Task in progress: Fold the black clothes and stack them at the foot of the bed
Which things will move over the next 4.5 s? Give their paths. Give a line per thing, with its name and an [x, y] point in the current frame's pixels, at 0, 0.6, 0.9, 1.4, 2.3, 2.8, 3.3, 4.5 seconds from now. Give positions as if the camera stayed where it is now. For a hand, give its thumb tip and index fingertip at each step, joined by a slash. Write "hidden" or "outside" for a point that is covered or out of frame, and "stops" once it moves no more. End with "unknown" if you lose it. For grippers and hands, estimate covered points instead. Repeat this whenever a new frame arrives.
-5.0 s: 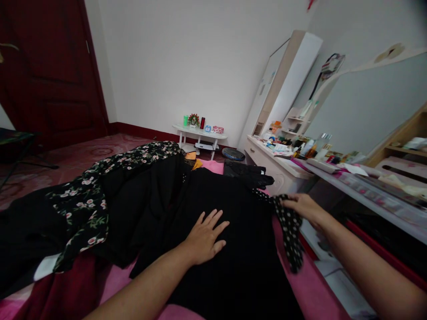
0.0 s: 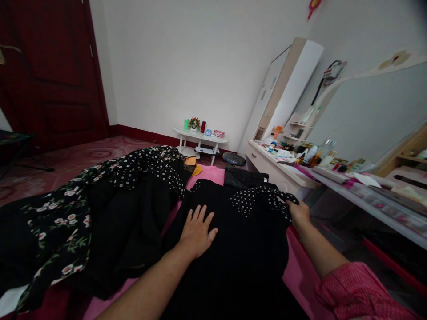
black dress with dotted sleeves: [234, 249] [230, 245] [232, 246] [229, 254] [221, 274] [223, 280] [220, 286] [230, 256]
right hand: [284, 203]/[284, 200] [242, 205]/[240, 197] [255, 196]/[261, 201] unknown

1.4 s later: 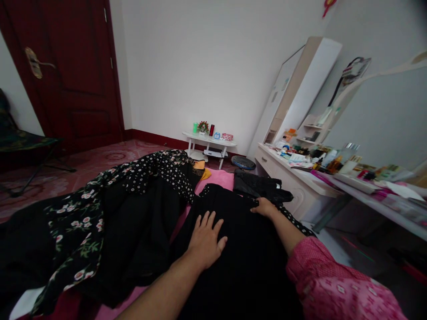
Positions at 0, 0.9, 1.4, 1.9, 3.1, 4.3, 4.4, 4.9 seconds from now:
black dress with dotted sleeves: [239, 267] [231, 290] [234, 299] [231, 304] [241, 270] [234, 255] [232, 252] [232, 252]
left hand: [227, 238]/[224, 220] [201, 237]/[206, 227] [221, 228]/[222, 212] [190, 258]/[203, 231] [221, 210]/[217, 191] [215, 217]/[218, 216] [212, 215]/[216, 213] [211, 215]/[215, 212]

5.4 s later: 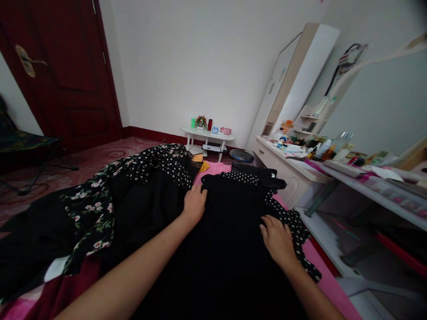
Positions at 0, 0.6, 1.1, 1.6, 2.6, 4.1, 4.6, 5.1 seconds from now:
black dress with dotted sleeves: [227, 244] [223, 242] [219, 244] [224, 242] [227, 239] [228, 263] [233, 243] [231, 228]
left hand: [200, 198]/[207, 192] [202, 187]/[199, 183] [193, 182]/[195, 181] [208, 183]/[210, 180] [229, 202]/[226, 189] unknown
right hand: [264, 225]/[262, 218] [265, 226]/[260, 218] [265, 226]/[262, 218] [264, 225]/[260, 218] [261, 224]/[260, 214] outside [269, 203]/[264, 199] [256, 187]/[255, 184]

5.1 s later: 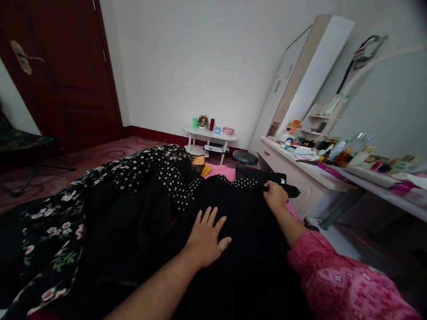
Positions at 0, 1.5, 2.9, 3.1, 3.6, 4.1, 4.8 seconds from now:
black dress with dotted sleeves: [237, 247] [233, 259] [233, 259] [231, 265] [224, 280] stops
left hand: [232, 239]/[227, 217] [231, 237]/[226, 217] [228, 200]/[225, 189] [218, 194]/[214, 185] [233, 215]/[231, 202] [227, 268]/[227, 238] [218, 286]/[217, 246]
right hand: [264, 195]/[264, 191] [250, 205]/[254, 197] [251, 214]/[258, 206] [250, 214]/[256, 204] [243, 216]/[249, 206] [240, 263]/[244, 234] [245, 251]/[248, 230]

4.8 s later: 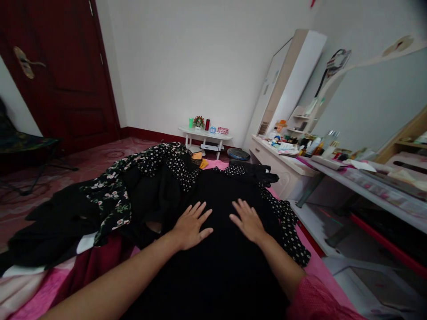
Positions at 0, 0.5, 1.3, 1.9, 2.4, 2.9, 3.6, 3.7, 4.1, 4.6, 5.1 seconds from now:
black dress with dotted sleeves: [220, 238] [220, 238] [216, 235] [218, 242] [222, 240] [240, 228] [234, 219] [233, 217] [230, 212] [228, 239] [228, 239]
left hand: [215, 230]/[214, 210] [205, 213]/[205, 204] [232, 125]/[238, 116] [151, 252]/[157, 241] [170, 255]/[157, 254] [225, 294]/[227, 278] [231, 226]/[222, 205] [232, 225]/[223, 205] [233, 226]/[224, 206] [204, 206]/[209, 198] [204, 209]/[209, 202]
right hand: [234, 214]/[237, 202] [222, 210]/[225, 201] [218, 217]/[209, 215] [230, 206]/[226, 196] [239, 176]/[239, 182] [256, 165]/[257, 169] [223, 179]/[224, 175] [221, 178]/[224, 176] [220, 174]/[219, 169] [209, 193]/[208, 186] [221, 224]/[221, 219]

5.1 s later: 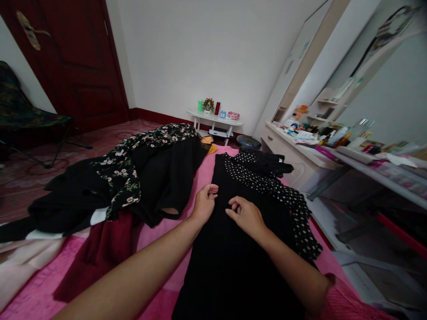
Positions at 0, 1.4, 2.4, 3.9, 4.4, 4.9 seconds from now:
black dress with dotted sleeves: [242, 236] [251, 231] [251, 227] [242, 210] [241, 214] [248, 221]
left hand: [213, 195]/[218, 188] [243, 251]/[252, 248] [235, 209]/[233, 196] [234, 216]/[241, 210] [224, 200]/[232, 201] [225, 200]/[230, 197]
right hand: [230, 210]/[230, 206] [299, 196]/[305, 189] [324, 158]/[328, 160] [233, 162]/[235, 166] [233, 178]/[225, 175] [243, 228]/[240, 222]

